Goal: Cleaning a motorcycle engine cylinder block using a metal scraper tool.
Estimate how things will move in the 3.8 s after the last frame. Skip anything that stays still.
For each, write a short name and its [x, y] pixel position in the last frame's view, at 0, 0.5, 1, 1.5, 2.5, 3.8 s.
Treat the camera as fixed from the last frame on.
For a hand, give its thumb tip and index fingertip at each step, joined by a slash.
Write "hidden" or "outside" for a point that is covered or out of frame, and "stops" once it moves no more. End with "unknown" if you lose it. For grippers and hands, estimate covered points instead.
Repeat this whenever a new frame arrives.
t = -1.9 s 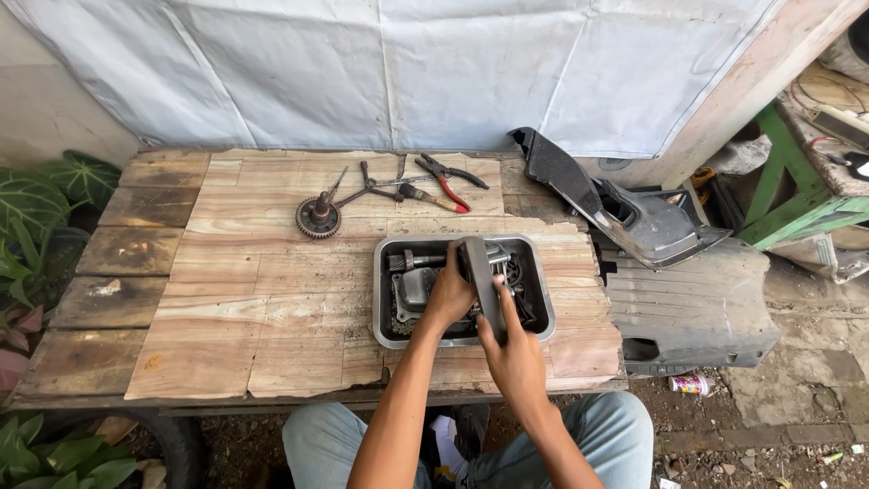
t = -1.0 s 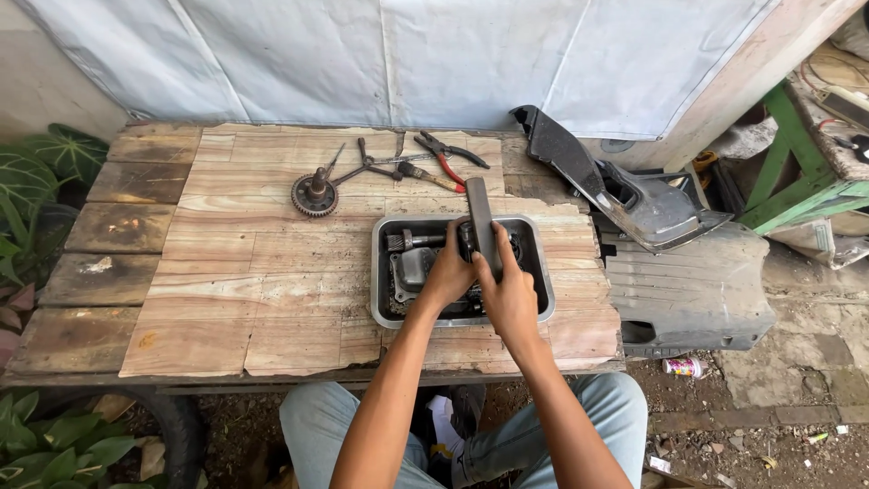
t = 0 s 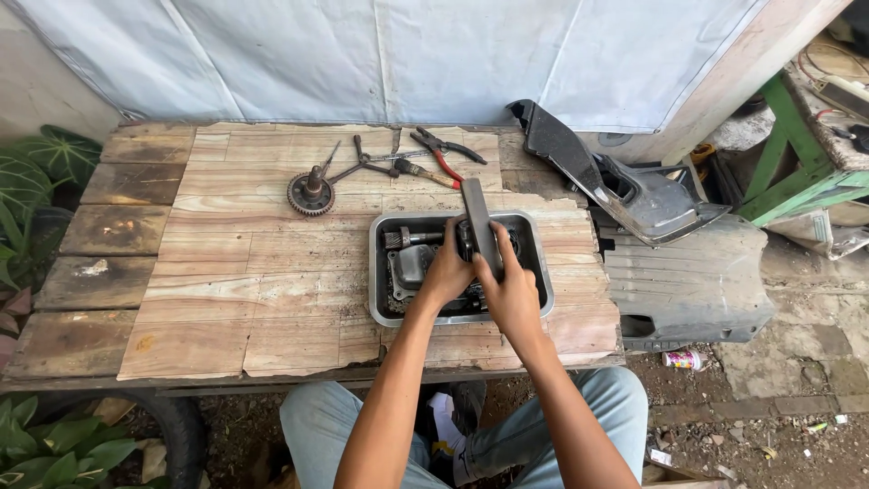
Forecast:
flat metal scraper bar: [482, 232] [483, 246] [494, 259] [498, 272] [511, 294] [504, 282]
left hand: [484, 260]/[469, 216] [479, 263]/[470, 215] [491, 259]/[473, 216] [494, 262]/[472, 216] [499, 274]/[472, 221] [489, 283]/[477, 225]
right hand: [469, 257]/[488, 220] [470, 273]/[492, 236] [478, 283]/[499, 246] [484, 298]/[505, 259] [503, 323]/[523, 283] [486, 282]/[518, 258]

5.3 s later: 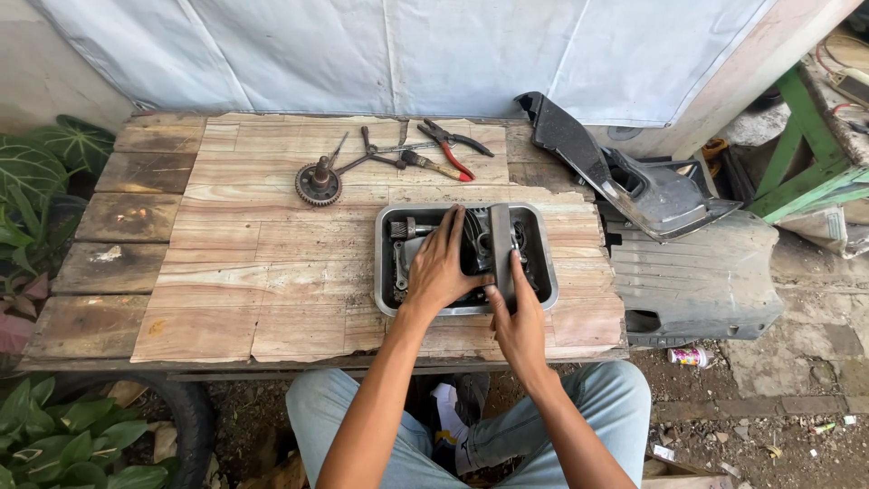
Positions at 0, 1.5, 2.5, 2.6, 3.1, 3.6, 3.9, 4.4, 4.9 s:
flat metal scraper bar: [504, 261] [500, 249] [515, 276] [501, 261] [505, 266] [508, 265] [517, 275] stops
left hand: [497, 279]/[463, 205] [485, 280]/[454, 205] [483, 281]/[454, 208] [484, 281]/[456, 209] [484, 288]/[458, 208] [484, 286]/[473, 217] [490, 295]/[472, 211] [486, 288]/[460, 208] [484, 284]/[460, 209]
right hand: [488, 288]/[511, 252] [500, 270]/[499, 244] [524, 301]/[517, 271] [507, 284]/[501, 255] [511, 289]/[503, 260] [516, 290]/[508, 260] [527, 303]/[519, 272] [520, 303]/[514, 273] [522, 295]/[515, 267]

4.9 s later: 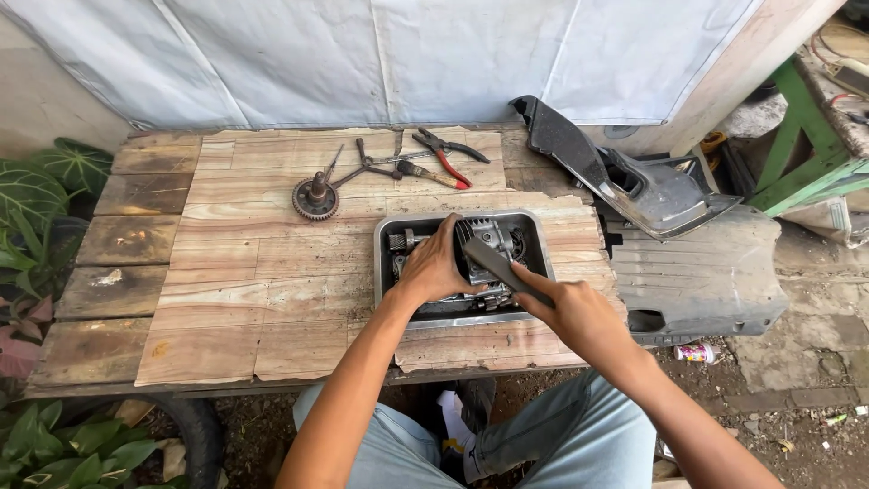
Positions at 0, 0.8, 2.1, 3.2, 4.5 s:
flat metal scraper bar: [511, 277] [488, 259] [514, 236] [524, 279] [478, 232]
right hand: [520, 301]/[512, 273] [501, 282]/[488, 255] [527, 259]/[518, 227] [538, 303]/[528, 275] [482, 253]/[481, 220]

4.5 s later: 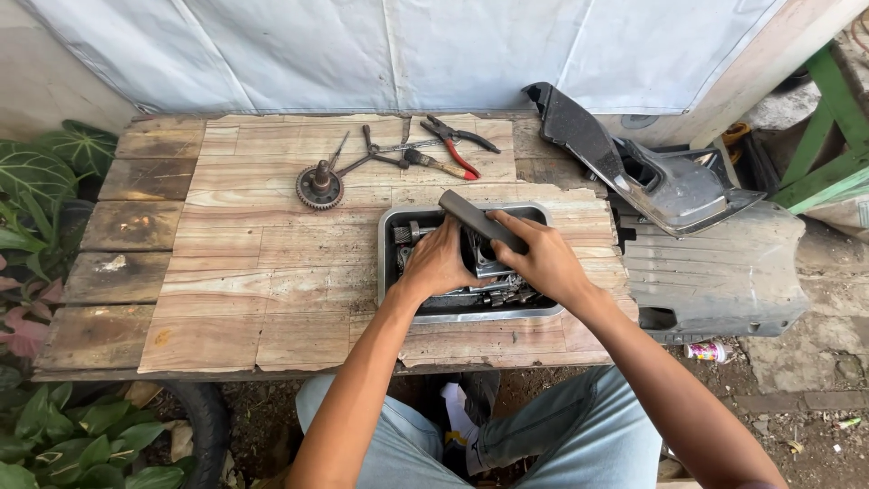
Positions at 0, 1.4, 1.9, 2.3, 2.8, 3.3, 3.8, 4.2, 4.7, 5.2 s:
flat metal scraper bar: [486, 227] [495, 252] [500, 257] [521, 276] [522, 276] [522, 276] [513, 274] [487, 250] [480, 261] [470, 241]
right hand: [490, 249]/[489, 215] [499, 273]/[502, 239] [506, 281]/[507, 244] [528, 302]/[527, 263] [525, 303]/[530, 266] [531, 304]/[529, 265] [520, 301]/[518, 263] [492, 272]/[492, 238] [487, 286]/[485, 248] [471, 263]/[474, 229]

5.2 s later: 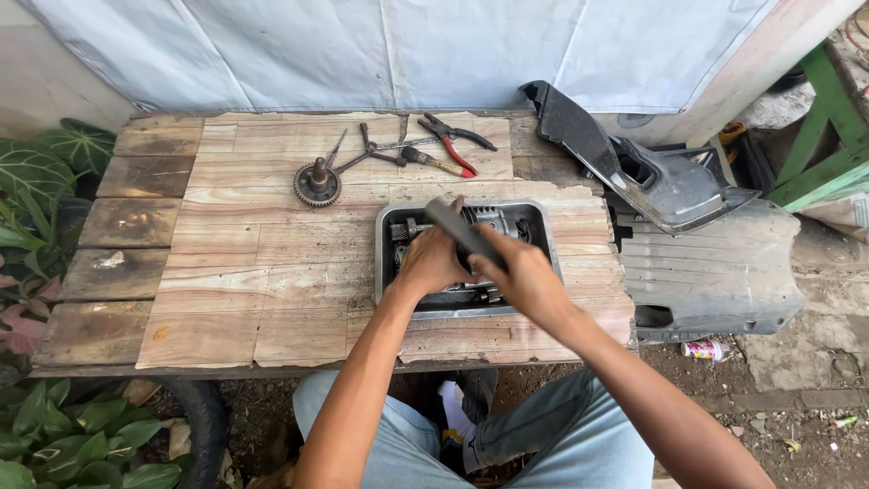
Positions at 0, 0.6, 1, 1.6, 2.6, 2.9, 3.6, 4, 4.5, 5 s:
flat metal scraper bar: [468, 238] [500, 246] [530, 268] [502, 251] [517, 270] [492, 247] [512, 274] [503, 277] [506, 265] [500, 257]
left hand: [487, 284]/[468, 223] [489, 280]/[460, 198] [486, 282]/[459, 196] [486, 280]/[460, 197] [488, 284]/[459, 198] stops
right hand: [469, 260]/[472, 225] [501, 269]/[505, 235] [541, 290]/[537, 256] [512, 274]/[508, 237] [525, 295]/[523, 257] [499, 270]/[496, 234] [525, 298]/[524, 258] [514, 299]/[507, 263] [518, 286]/[508, 262] [511, 279]/[503, 253]

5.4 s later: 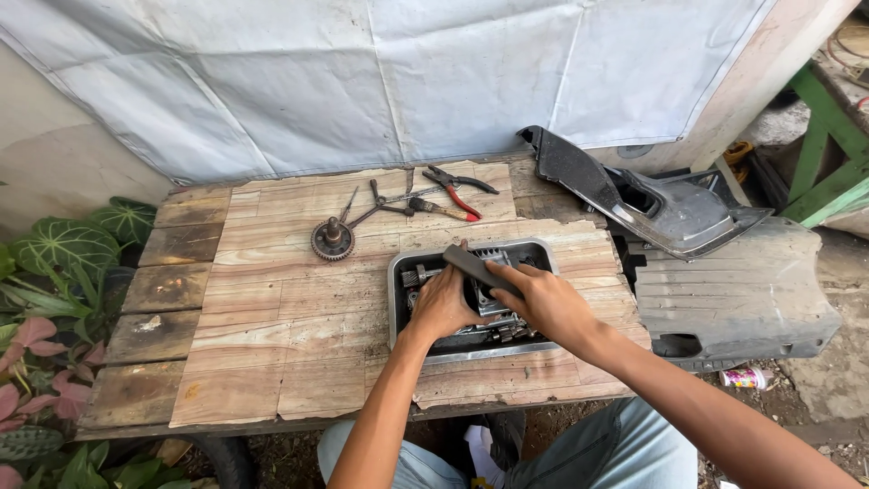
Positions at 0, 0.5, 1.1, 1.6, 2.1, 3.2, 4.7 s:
left hand: [497, 323]/[466, 256] [497, 321]/[466, 249] [499, 322]/[468, 254] [502, 322]/[468, 255] [498, 321]/[462, 243] [504, 325]/[469, 254] [520, 301]/[465, 273]
right hand: [498, 294]/[487, 268] [494, 297]/[481, 272] [494, 297]/[483, 270] [495, 300]/[486, 273] [503, 312]/[492, 283] [499, 312]/[489, 284] [498, 298]/[498, 267]

